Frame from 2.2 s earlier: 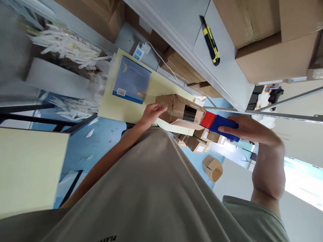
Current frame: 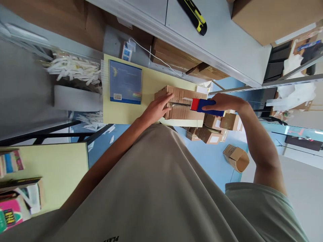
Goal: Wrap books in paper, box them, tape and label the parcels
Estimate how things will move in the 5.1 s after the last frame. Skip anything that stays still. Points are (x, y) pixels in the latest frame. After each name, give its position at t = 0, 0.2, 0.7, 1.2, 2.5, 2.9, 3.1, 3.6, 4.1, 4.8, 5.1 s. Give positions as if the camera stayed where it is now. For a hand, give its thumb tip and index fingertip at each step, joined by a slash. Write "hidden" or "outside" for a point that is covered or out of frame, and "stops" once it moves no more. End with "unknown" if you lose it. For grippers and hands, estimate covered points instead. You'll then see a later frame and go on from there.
orange and blue tape dispenser: (206, 106) (202, 107) (202, 106) (228, 111) (207, 107) (233, 66) (231, 38) stops
small brown cardboard box: (179, 104) (185, 104) (184, 102) (178, 104) (175, 104) (189, 107) (189, 107) (189, 107) (182, 105) (184, 103) (179, 101)
left hand: (171, 109)/(175, 94) (173, 108)/(172, 97) (170, 96)/(165, 96) (160, 99)/(160, 99) (158, 97)/(152, 94) (221, 78)/(224, 66) (233, 66)/(241, 53) (181, 85)/(174, 73) (166, 103)/(158, 97) (165, 102)/(162, 101) (159, 109)/(158, 108)
right hand: (199, 110)/(213, 112) (196, 110)/(208, 110) (198, 108)/(202, 108) (225, 114)/(229, 115) (204, 111)/(207, 109) (228, 73)/(233, 68) (227, 49)/(231, 37) (223, 65)/(231, 50) (198, 108)/(198, 104) (206, 109)/(202, 107) (198, 115)/(196, 115)

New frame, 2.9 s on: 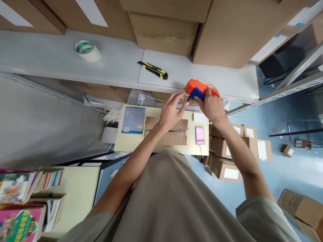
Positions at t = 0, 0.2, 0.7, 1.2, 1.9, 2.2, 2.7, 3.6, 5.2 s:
orange and blue tape dispenser: (199, 91) (189, 74) stops
small brown cardboard box: (169, 132) (169, 132) (169, 132) (167, 131) (169, 129) (169, 128) (170, 129) (171, 122) (186, 123)
blue books: (133, 120) (133, 120) (133, 120) (133, 120) (133, 120) (133, 120) (133, 120) (133, 120) (124, 118)
left hand: (186, 103)/(187, 93) (194, 92)/(198, 81) (154, 115)/(150, 107) (150, 131)/(146, 127) (147, 130)/(147, 129) (147, 136)/(147, 136) (145, 137)/(148, 135) (150, 135)/(148, 123) unknown
right hand: (196, 97)/(205, 92) (190, 81)/(194, 73) (189, 93)/(195, 80) (183, 133)/(188, 129) (187, 133)/(189, 131) (185, 139)/(187, 140) (187, 139)/(187, 139) (181, 134)/(184, 133) (127, 123)/(128, 119)

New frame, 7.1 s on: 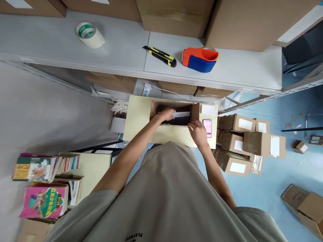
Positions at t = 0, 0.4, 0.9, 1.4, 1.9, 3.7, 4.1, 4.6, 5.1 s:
orange and blue tape dispenser: (200, 59) (200, 59) (200, 59) (200, 59) (200, 59) (185, 89) (163, 110) (145, 119) (140, 123)
left hand: (172, 118)/(175, 114) (161, 130)/(155, 114) (168, 130)/(161, 115) (160, 114)/(159, 107) (158, 117)/(159, 111) (175, 107)/(175, 104) (160, 122)/(160, 120) (133, 122)/(133, 112) (126, 128)/(131, 119)
right hand: (189, 126)/(186, 125) (187, 118)/(186, 117) (182, 104)/(187, 95) (188, 114)/(189, 111) (189, 121)/(190, 120) (182, 96)/(188, 92) (159, 118)/(168, 116) (152, 125)/(161, 118) (148, 133)/(157, 119)

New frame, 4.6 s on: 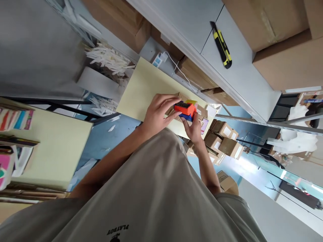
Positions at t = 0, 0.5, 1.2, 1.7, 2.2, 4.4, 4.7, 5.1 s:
orange and blue tape dispenser: (186, 110) (181, 114) (183, 125) (194, 113) (189, 108) hidden (224, 130) (215, 126)
small brown cardboard box: (189, 105) (189, 105) (182, 108) (182, 109) stops
left hand: (181, 111)/(180, 99) (171, 115)/(175, 106) (174, 114)/(172, 118) (176, 100)/(169, 103) (175, 103)/(170, 106) (173, 102)/(171, 103) (171, 102)/(169, 103) (169, 102)/(168, 102)
right hand: (181, 116)/(187, 110) (175, 122)/(185, 111) (178, 127)/(190, 131) (188, 115)/(202, 121) (182, 108)/(196, 112) unknown

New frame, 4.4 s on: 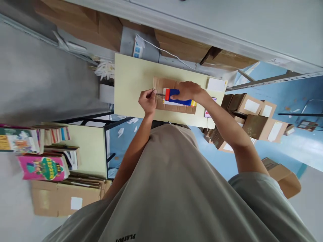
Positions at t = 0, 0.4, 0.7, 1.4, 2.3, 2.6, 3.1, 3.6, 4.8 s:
orange and blue tape dispenser: hidden (228, 104) (218, 103) (209, 104) outside (230, 0) stops
small brown cardboard box: (173, 95) (174, 96) (172, 96) (174, 96) (181, 98) (177, 97) (176, 97) (173, 82) (168, 88)
left hand: (154, 88)/(154, 90) (153, 89)/(152, 90) (151, 90)/(151, 90) (151, 91)/(151, 91) (174, 52)/(175, 50) (158, 95)/(156, 94) (155, 94)/(155, 97) (149, 92)/(151, 90) (194, 87)/(192, 91)

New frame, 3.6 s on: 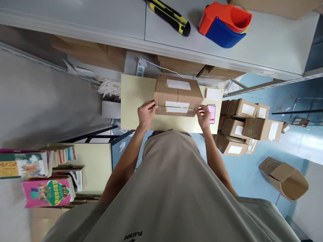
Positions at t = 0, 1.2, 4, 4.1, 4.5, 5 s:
small brown cardboard box: (178, 95) (168, 99) stops
white shipping label: (214, 94) (214, 94) (200, 91) (203, 90) (202, 90) (208, 101)
left hand: (157, 106)/(158, 104) (200, 99)/(198, 102) unknown
right hand: (195, 108)/(196, 107) (203, 109)/(202, 110) (205, 88)/(206, 94) (204, 87)/(206, 94) (204, 87)/(206, 93) (213, 93)/(208, 99)

